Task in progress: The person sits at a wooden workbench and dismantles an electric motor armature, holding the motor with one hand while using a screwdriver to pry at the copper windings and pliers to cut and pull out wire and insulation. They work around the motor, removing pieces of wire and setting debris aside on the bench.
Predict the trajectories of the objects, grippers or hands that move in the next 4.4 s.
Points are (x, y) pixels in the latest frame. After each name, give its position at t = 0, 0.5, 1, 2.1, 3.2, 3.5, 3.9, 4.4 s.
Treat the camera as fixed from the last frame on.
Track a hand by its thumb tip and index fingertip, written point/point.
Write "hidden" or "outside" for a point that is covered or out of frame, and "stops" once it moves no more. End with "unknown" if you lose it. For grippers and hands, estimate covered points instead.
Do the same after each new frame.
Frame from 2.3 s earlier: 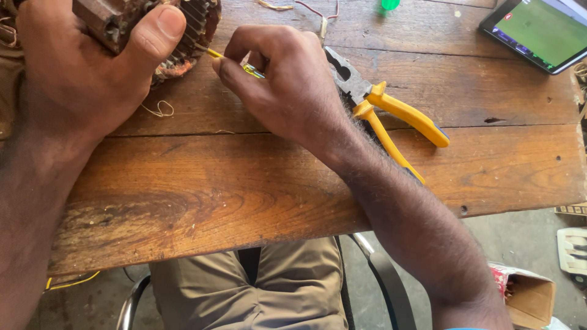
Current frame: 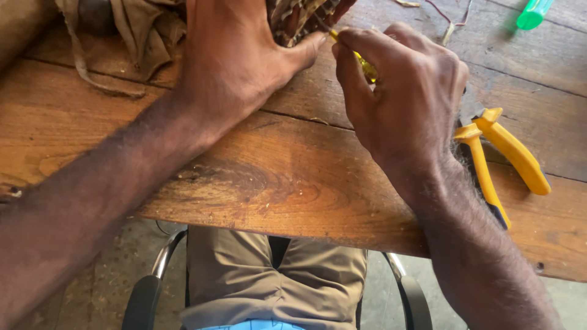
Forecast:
motor stator with copper windings: hidden (292, 19) (283, 22) (278, 20) (278, 15) stops
small yellow screwdriver: (364, 64) (377, 44) (388, 52) (369, 58) (369, 57) (369, 56) (368, 56) hidden
right hand: (343, 51)/(347, 41) (356, 32)/(360, 21) (361, 34)/(372, 14) (349, 46)/(359, 33) stops

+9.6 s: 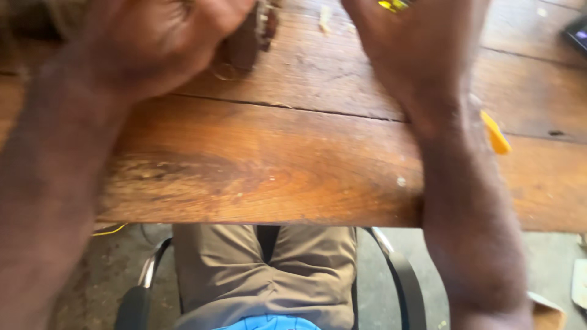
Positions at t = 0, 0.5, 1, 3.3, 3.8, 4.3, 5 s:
small yellow screwdriver: hidden hidden (328, 38) (272, 44) (277, 52) (281, 58) hidden

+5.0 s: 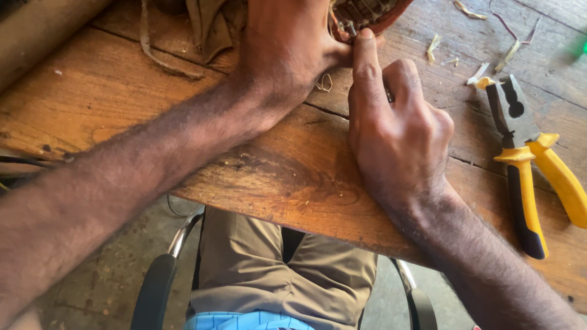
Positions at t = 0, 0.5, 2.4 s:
motor stator with copper windings: (365, 16) (372, 7) (337, 60)
yellow-handled pliers: (527, 154) (527, 154) (441, 174)
left hand: (376, 52)/outside (377, 52)/outside (333, 90)/(341, 29)
right hand: (360, 80)/(371, 37) (364, 75)/(371, 36) (420, 258)/(415, 225)

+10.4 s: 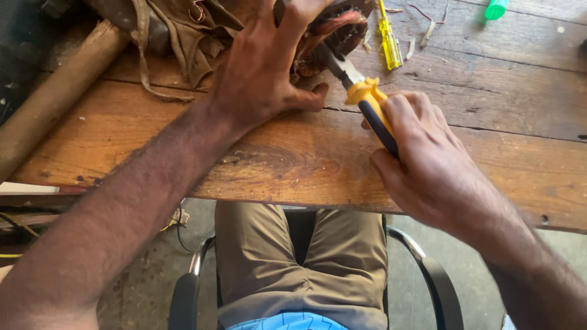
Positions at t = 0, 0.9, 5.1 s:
motor stator with copper windings: (326, 35) (325, 42) (341, 23)
yellow-handled pliers: (365, 94) (427, 119) (485, 55)
left hand: (333, 103)/(322, 3) (317, 69)/(311, 12) (349, 48)/(330, 24)
right hand: (377, 154)/(379, 117) (426, 168)/(415, 154) (365, 58)/(354, 32)

